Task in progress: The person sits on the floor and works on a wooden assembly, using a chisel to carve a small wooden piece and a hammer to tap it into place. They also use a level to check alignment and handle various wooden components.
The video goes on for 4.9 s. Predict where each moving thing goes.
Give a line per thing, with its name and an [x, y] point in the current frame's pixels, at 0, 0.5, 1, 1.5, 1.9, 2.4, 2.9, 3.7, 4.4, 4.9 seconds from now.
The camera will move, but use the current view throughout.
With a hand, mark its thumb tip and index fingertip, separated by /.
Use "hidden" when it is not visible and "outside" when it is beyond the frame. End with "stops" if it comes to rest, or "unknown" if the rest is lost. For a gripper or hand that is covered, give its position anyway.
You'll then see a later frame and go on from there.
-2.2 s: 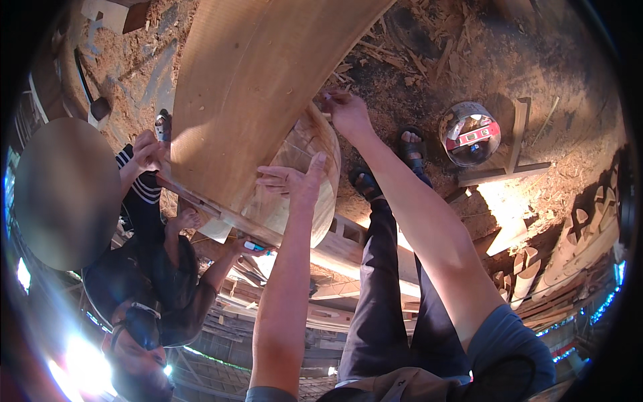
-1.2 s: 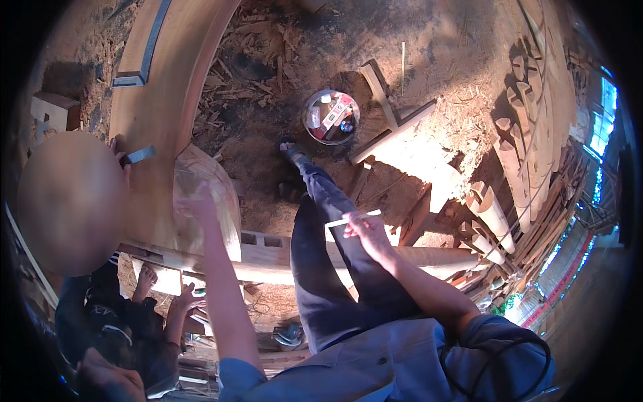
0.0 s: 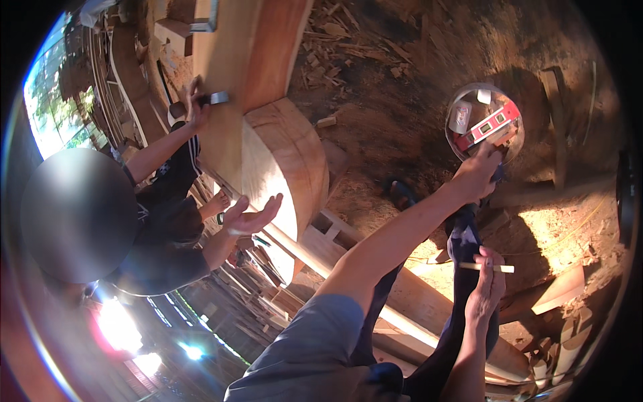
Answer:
thin pale bamboo stick: [486, 267] [327, 224] [247, 229] [205, 292] [219, 295] stops
small dark blue ink bottle: [497, 173] [342, 223] [297, 177] [294, 240] [265, 274] [257, 293] [200, 240] stops
left hand: [493, 185]/[497, 160] [364, 226]/[346, 204] [312, 182]/[293, 165] [309, 245]/[288, 224] [285, 270]/[259, 262] [272, 287]/[250, 282] [278, 246]/[259, 240] [307, 254]/[290, 250] [309, 244]/[291, 247] [303, 243]/[298, 232]
right hand: [489, 260]/[479, 255] [329, 239]/[314, 226] [272, 222]/[263, 205] [240, 262]/[222, 258] [264, 282]/[257, 274] [255, 302]/[241, 293] [239, 275]/[216, 265] [448, 275]/[468, 262] [461, 273]/[483, 263] [464, 276]/[485, 267]

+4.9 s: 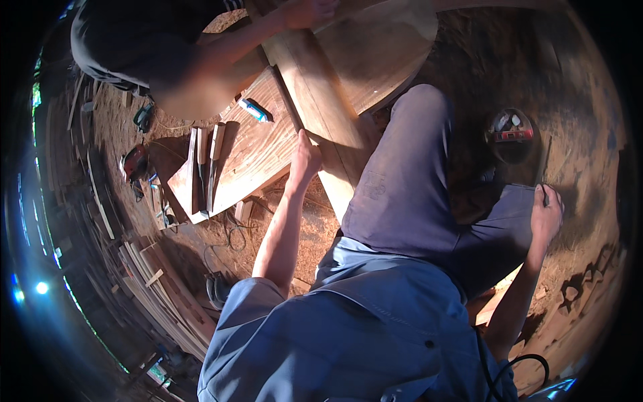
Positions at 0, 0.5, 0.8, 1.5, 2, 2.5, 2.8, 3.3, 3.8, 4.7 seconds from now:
left hand: [312, 145]/[302, 133] [322, 190]/[327, 196] [322, 173]/[317, 155] [258, 148]/[239, 143] [261, 137]/[246, 145] stops
right hand: [541, 187]/[547, 186] [542, 187]/[547, 186] [541, 188]/[547, 187] [544, 202]/[549, 197] [544, 201]/[560, 199] [516, 144]/[532, 137] [511, 133]/[527, 128] [291, 87]/[299, 79] outside/[160, 352] [508, 157]/[533, 147]

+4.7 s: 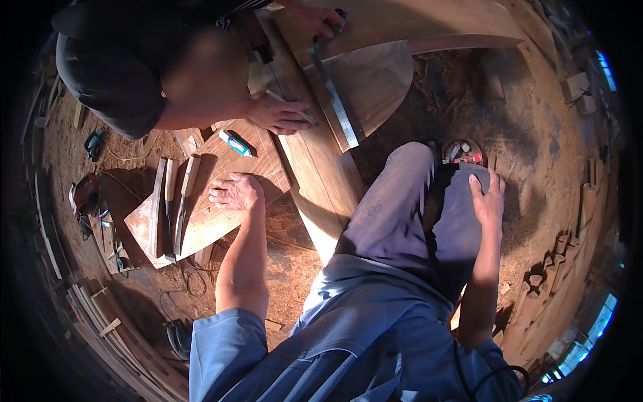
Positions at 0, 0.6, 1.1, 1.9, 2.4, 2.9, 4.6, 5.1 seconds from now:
right hand: [474, 178]/[492, 168] [478, 177]/[494, 169] [476, 178]/[493, 170] [482, 174]/[496, 167] [487, 167]/[501, 159] [483, 177]/[497, 170] stops

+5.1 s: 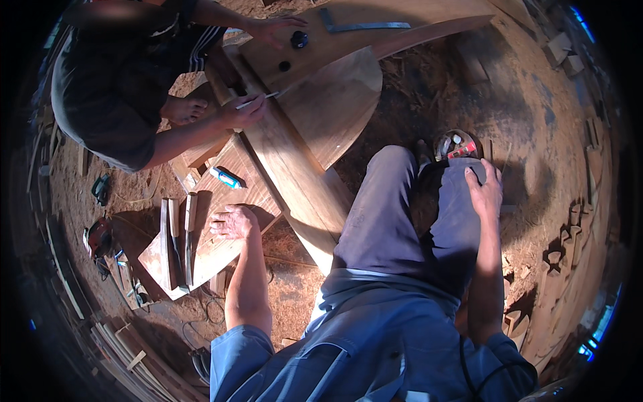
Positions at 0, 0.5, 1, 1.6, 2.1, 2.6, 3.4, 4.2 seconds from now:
left hand: [225, 206]/[212, 216] [226, 206]/[212, 217] [226, 206]/[211, 216] [243, 218]/[225, 212] [284, 213]/[293, 208] [334, 186]/[323, 166] [506, 226]/[505, 220] [502, 219]/[499, 212]
right hand: [469, 171]/[485, 159] [470, 171]/[485, 159] [471, 170]/[485, 158] [473, 165]/[487, 154] [508, 235]/[512, 224] [484, 234]/[482, 231] [471, 174]/[470, 178] [468, 152]/[468, 154]

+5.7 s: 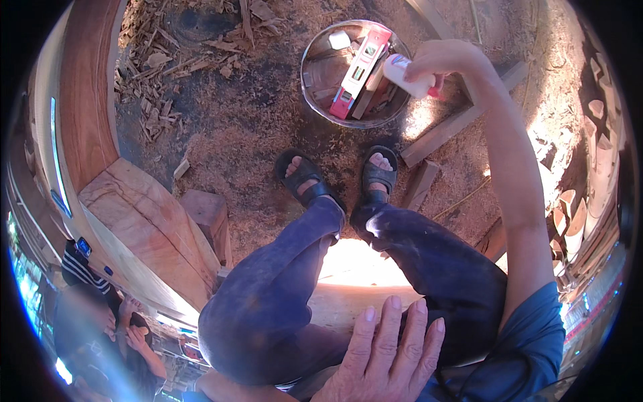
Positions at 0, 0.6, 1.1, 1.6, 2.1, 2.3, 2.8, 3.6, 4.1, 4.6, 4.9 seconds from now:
white glue bottle with red cap: [410, 76] [312, 68] stops
red spirit level: [360, 73] [356, 74] [337, 68] stops
thin brown wooden strip: hidden hidden hidden hidden hidden hidden hidden [415, 43] [411, 90] [69, 267] [138, 148]
left hand: [413, 358]/[433, 316] [410, 352]/[431, 311] [405, 352]/[429, 311] [408, 345]/[432, 304] [405, 344]/[430, 302] [402, 345]/[427, 304] [397, 338]/[422, 295] [393, 308]/[381, 279] [402, 177]/[393, 145] [180, 362]/[162, 259] [220, 282]/[197, 237]
right hand: [411, 81]/[419, 84] [352, 45]/[367, 64] [362, 58]/[354, 57] [375, 76]/[378, 76] [359, 89]/[363, 85] [360, 84]/[363, 87] [346, 74]/[355, 73] [438, 30]/[421, 33] [455, 72]/[422, 88] [358, 79]/[363, 80] [362, 79]/[363, 80]

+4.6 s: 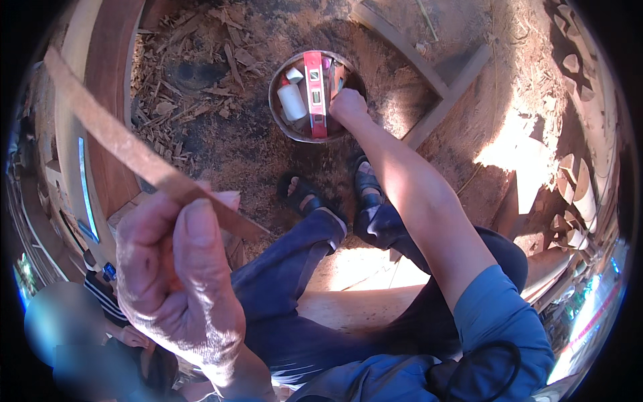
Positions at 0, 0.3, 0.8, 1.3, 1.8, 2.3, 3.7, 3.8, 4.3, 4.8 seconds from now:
thin brown wooden strip: [156, 169] [186, 139] [254, 179] [208, 162] [241, 159] [230, 154] [242, 170] [246, 169] [253, 157] [231, 144]
wide flat bamboo stick with frayed tip: hidden hidden [287, 158] [210, 167] [238, 171] [223, 172] [225, 163] [228, 160] [236, 155] [217, 147]
left hand: [190, 207]/[192, 179] [217, 202]/[207, 179] [248, 180]/[252, 171] [205, 153]/[212, 148] [242, 167]/[240, 160] [240, 185]/[232, 165] [237, 164]/[244, 174] [241, 166]/[246, 174] [257, 163]/[255, 154] [247, 148]/[243, 147]
right hand: [335, 101]/[341, 101] [338, 101]/[341, 101] [289, 150]/[287, 155] [310, 114]/[309, 112] [292, 132]/[291, 122] [333, 106]/[335, 102] [327, 89]/[338, 83] [324, 86]/[335, 82] [332, 84]/[337, 86] [307, 39]/[307, 43]

